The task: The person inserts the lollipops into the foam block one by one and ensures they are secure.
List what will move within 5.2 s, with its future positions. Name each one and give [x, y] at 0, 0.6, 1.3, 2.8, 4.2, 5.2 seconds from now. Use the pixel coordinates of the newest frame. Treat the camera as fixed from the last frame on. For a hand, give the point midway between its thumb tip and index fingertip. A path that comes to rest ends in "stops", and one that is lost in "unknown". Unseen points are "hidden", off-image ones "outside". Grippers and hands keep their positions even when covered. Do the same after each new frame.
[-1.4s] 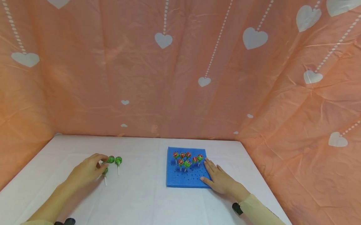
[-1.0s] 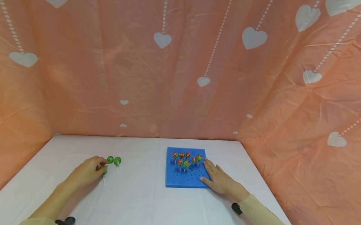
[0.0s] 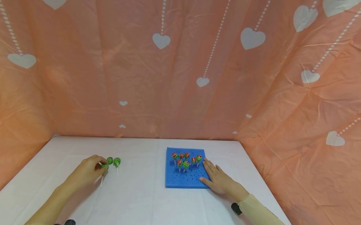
green and red wrapped lollipop: [104, 167] [116, 159] [139, 153] [185, 157] [192, 164] [192, 165]
left hand: [106, 167] [116, 158] [138, 154] [184, 157] [192, 164] [193, 164]

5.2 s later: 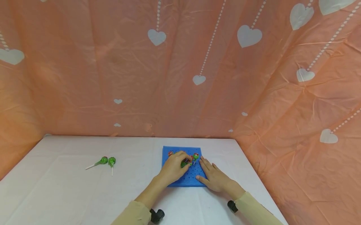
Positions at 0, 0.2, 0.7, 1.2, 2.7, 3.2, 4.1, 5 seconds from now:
green and red wrapped lollipop: [103, 161] [103, 161] [103, 161] [103, 161] [104, 160] [103, 159] [110, 152] [137, 152]
left hand: [189, 163] [189, 161] [178, 156] [151, 150] [104, 160] [104, 160] [111, 152] [136, 153]

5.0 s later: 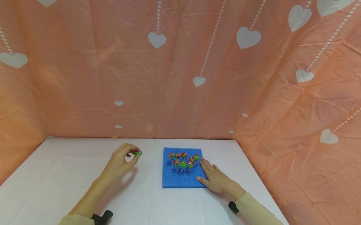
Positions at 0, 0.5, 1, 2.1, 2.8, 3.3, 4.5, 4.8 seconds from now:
green and red wrapped lollipop: [138, 153] [152, 157] [165, 161] [174, 166] [175, 169] stops
left hand: [137, 154] [151, 158] [165, 162] [173, 167] [174, 169] [173, 167] [131, 150] [120, 151]

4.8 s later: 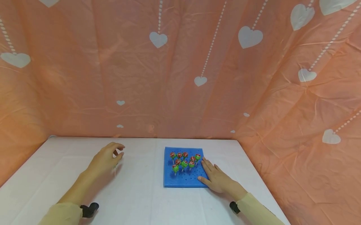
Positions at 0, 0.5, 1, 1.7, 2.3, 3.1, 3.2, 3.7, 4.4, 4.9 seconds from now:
green and red wrapped lollipop: [115, 163] [115, 163] [115, 162] [116, 161] [118, 156] [130, 151] [133, 151] [146, 152] [166, 157] [177, 162]
left hand: [121, 151] [114, 158] [114, 161] [115, 158] [117, 154] [129, 151] [131, 150] [143, 152] [165, 156] [177, 163]

